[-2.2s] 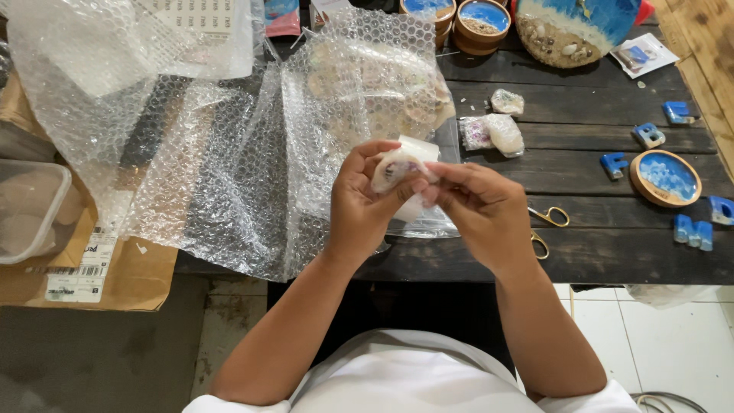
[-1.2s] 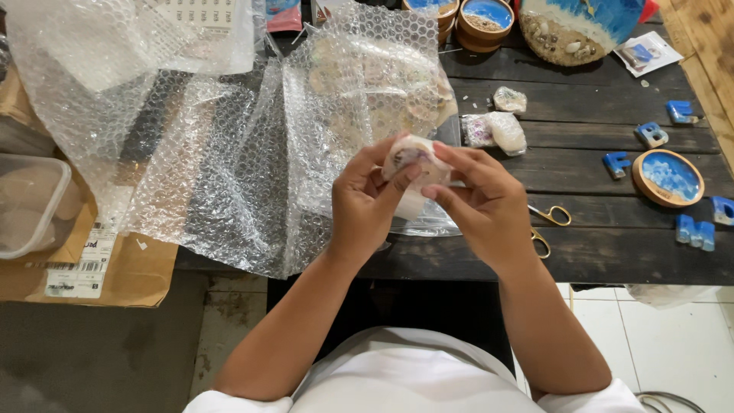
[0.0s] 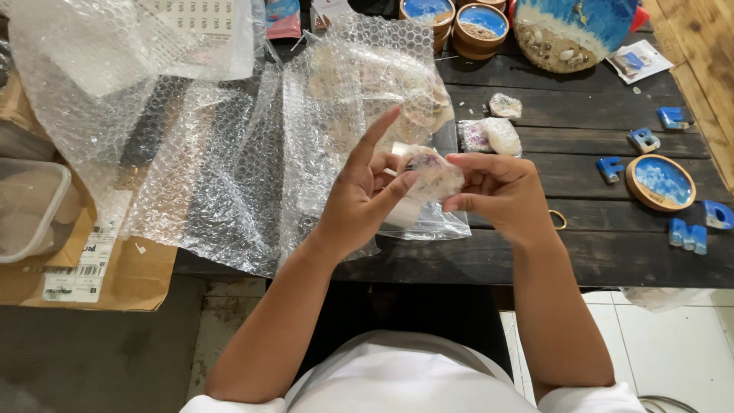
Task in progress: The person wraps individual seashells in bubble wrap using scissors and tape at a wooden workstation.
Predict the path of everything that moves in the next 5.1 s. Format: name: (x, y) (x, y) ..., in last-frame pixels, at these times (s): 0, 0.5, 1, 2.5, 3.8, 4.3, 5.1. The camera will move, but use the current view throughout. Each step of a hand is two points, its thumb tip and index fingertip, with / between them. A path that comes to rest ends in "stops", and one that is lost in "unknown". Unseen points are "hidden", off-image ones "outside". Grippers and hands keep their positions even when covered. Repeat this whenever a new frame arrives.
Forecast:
small bubble-wrapped seashell: (431, 176) (437, 174) (444, 199) (413, 167) (427, 193) (428, 192) (564, 116)
roll of clear tape: (403, 211) (403, 211) (403, 211) (403, 211) (403, 211) (403, 211) (401, 188)
left hand: (409, 176)/(406, 127) (418, 185)/(420, 146) (432, 212)/(441, 196) (418, 182)/(403, 173) (418, 193)/(418, 170) (431, 198)/(422, 173) (402, 195)/(388, 192)
right hand: (448, 211)/(451, 160) (453, 201)/(457, 160) (448, 204)/(459, 188) (419, 208)/(423, 180) (439, 207)/(440, 198) (443, 203)/(438, 201) (566, 132)/(567, 128)

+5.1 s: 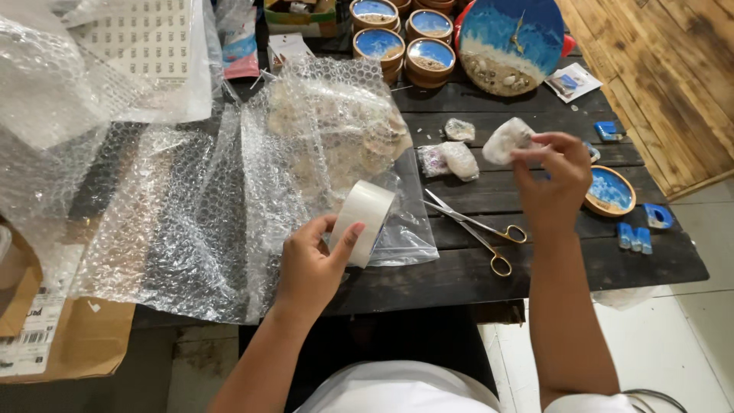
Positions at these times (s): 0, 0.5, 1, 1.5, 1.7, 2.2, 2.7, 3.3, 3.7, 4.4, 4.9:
small bubble-wrapped seashell: (509, 141) (479, 155) stops
roll of clear tape: (362, 223) (363, 227) (347, 236) (507, 200) (517, 208) (519, 199) stops
large bubble wrap sheet: (239, 201) (239, 201) (239, 201) (239, 201) (228, 205) (191, 198) (214, 199) (208, 204) (211, 201) (222, 194) (220, 195)
clear zip bag of seashells: (338, 155) (338, 155) (338, 155) (338, 155) (338, 155) (338, 155) (324, 164) (329, 171) (336, 147) (337, 137) (334, 158)
left hand: (365, 228)/(353, 225) (356, 235)/(363, 246) (327, 264)/(354, 257) (294, 320)/(267, 270) (283, 312)/(273, 286) (158, 275)/(153, 273) (293, 284)/(295, 270) (307, 204)/(323, 192) (314, 165)/(336, 142) (331, 165)/(352, 134) (302, 206)/(304, 175)
right hand: (514, 155)/(514, 151) (513, 155)/(514, 146) (375, 295)/(387, 242) (485, 234)/(504, 217) (499, 239)/(511, 219) (469, 232)/(473, 221) (376, 246)/(378, 247) (363, 257)/(362, 254) (333, 166)/(347, 130) (356, 129)/(361, 124) (377, 155)/(373, 152)

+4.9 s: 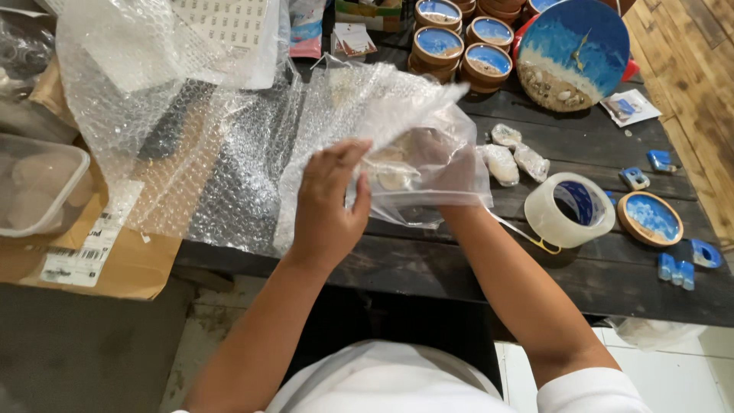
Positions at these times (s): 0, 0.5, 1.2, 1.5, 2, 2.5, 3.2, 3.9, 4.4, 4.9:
gold-handled scissors: (517, 231) (517, 231) (517, 231) (517, 231) (517, 231) (517, 231) (517, 231) (517, 231) (506, 247) (505, 252)
large bubble wrap sheet: (287, 155) (299, 161) (309, 174) (309, 174) (314, 186) (308, 186) (308, 186) (314, 186) (307, 187) (308, 186)
ribbed cream scallop shell: hidden (434, 246) (447, 227) (437, 240) (450, 251) (428, 270) (432, 262) (444, 254) stops
left hand: (363, 176)/(373, 146) (394, 208)/(414, 188) (410, 286)/(425, 282) (372, 277)/(362, 250) (367, 255)/(367, 258) (364, 258)/(366, 250) (374, 250)/(387, 243) (371, 250)/(382, 257) (378, 258)/(390, 257) (378, 258)/(390, 257)
right hand: (429, 149)/(425, 145) (455, 260)/(440, 259) (464, 246)/(457, 239) (452, 261)/(447, 254) (473, 259)/(473, 249) (448, 265)/(446, 255) (451, 254)/(448, 246) (468, 247)/(468, 236) (530, 273)/(537, 247) (525, 282)/(533, 249)

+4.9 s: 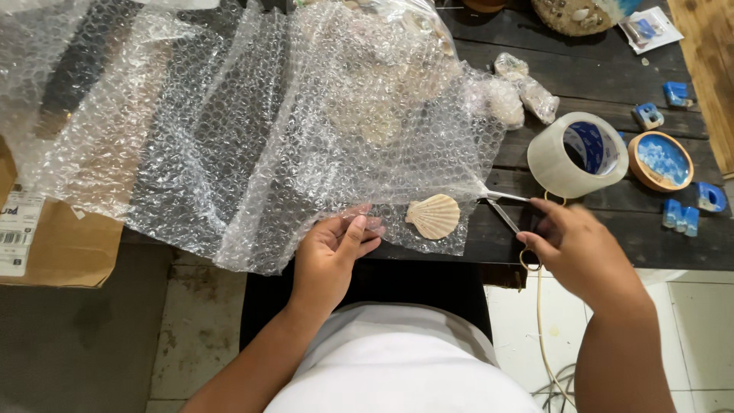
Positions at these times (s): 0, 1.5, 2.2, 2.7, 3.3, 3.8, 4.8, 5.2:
gold-handled scissors: (505, 206) (501, 285) (499, 215) (524, 150) (495, 297) (462, 291) (451, 270) (459, 252)
large bubble wrap sheet: (270, 138) (268, 140) (280, 136) (284, 142) (287, 132) (287, 137) (293, 135) (296, 136)
ribbed cream scallop shell: (434, 216) (434, 216) (434, 216) (462, 193) (492, 202) stops
left hand: (361, 220)/(375, 218) (384, 223)/(387, 217) (372, 212)/(382, 205) (387, 215)/(400, 204) (406, 203)/(410, 205) (403, 200)/(408, 207) (404, 206)/(409, 211) (403, 207)/(410, 212)
right hand: (523, 237)/(532, 200) (484, 352)/(476, 324) (451, 233)/(482, 220) (468, 204)/(494, 183) (518, 352)/(479, 331) (472, 329)/(439, 322) (437, 293)/(425, 295) (439, 268)/(426, 276)

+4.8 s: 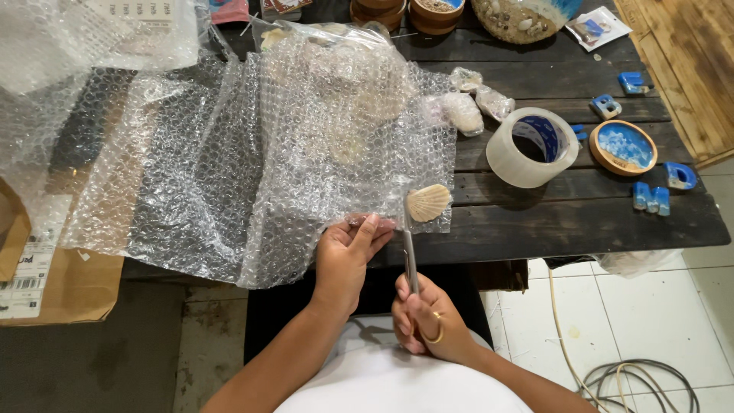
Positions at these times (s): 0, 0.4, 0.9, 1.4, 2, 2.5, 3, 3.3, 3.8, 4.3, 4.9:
gold-handled scissors: (412, 270) (412, 251) (415, 228) (423, 195) (427, 169) (424, 146) (488, 207) (522, 203) (497, 212) (494, 202) (406, 159)
large bubble wrap sheet: (262, 166) (264, 166) (262, 166) (263, 167) (259, 168) (258, 163) (240, 160) (237, 163) stops
left hand: (373, 218)/(380, 222) (373, 219)/(381, 223) (373, 217)/(380, 223) (373, 218)/(380, 222) (373, 220)/(378, 223) (364, 215)/(374, 222) (326, 219)/(354, 214) (327, 231)/(336, 213) (337, 240)/(334, 239) (342, 255)/(330, 278) (370, 217)/(356, 180)
right hand: (411, 295)/(404, 299) (407, 270)/(401, 280) (417, 236)/(403, 251) (424, 206)/(411, 221) (424, 167)/(412, 188) (430, 155)/(411, 180) (512, 246)/(484, 253) (513, 249)/(504, 236) (500, 266)/(489, 248) (499, 252)/(482, 235) (410, 168)/(394, 197)

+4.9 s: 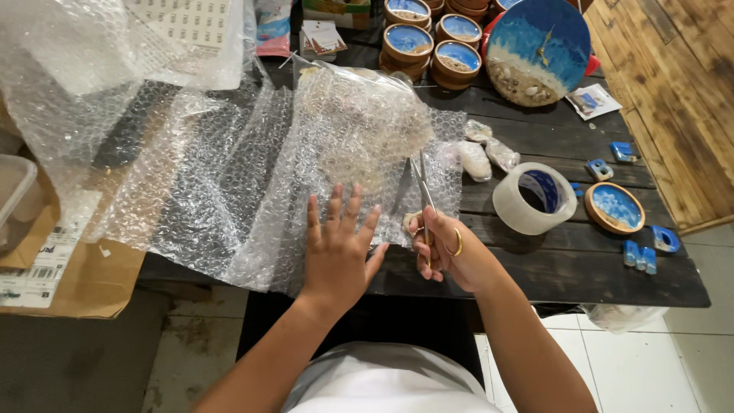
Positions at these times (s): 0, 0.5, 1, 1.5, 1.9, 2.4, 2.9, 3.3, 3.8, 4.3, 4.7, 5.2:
gold-handled scissors: (425, 195) (412, 191) (411, 190) (418, 167) (417, 156) (414, 176) (409, 153) (462, 162) (501, 243) (497, 225) (489, 213) (489, 213)
large bubble wrap sheet: (275, 184) (273, 187) (270, 190) (272, 189) (272, 190) (263, 188) (259, 188) (199, 186) (206, 188) stops
ribbed cream scallop shell: (413, 224) (413, 224) (413, 224) (413, 224) (413, 224) (413, 224) (413, 224) (413, 224) (413, 224) (432, 219) (432, 219) (431, 234)
left hand: (386, 245)/(377, 209) (364, 231)/(363, 220) (363, 232)/(365, 222) (365, 239)/(365, 234) (366, 242)/(366, 238) (346, 233)/(349, 230) (341, 235)/(346, 237) (288, 212)/(290, 209) (401, 263)/(412, 231) (416, 246)/(428, 229) (417, 240)/(422, 231) (415, 259)/(419, 249)
right hand: (430, 204)/(409, 229) (421, 194)/(403, 223) (417, 189)/(399, 220) (415, 182)/(409, 203) (410, 174)/(408, 192) (412, 193)/(410, 211) (408, 157)/(404, 187) (454, 193)/(451, 189) (488, 276)/(508, 246) (493, 279)/(515, 250) (485, 262)/(486, 234) (433, 262)/(428, 241)

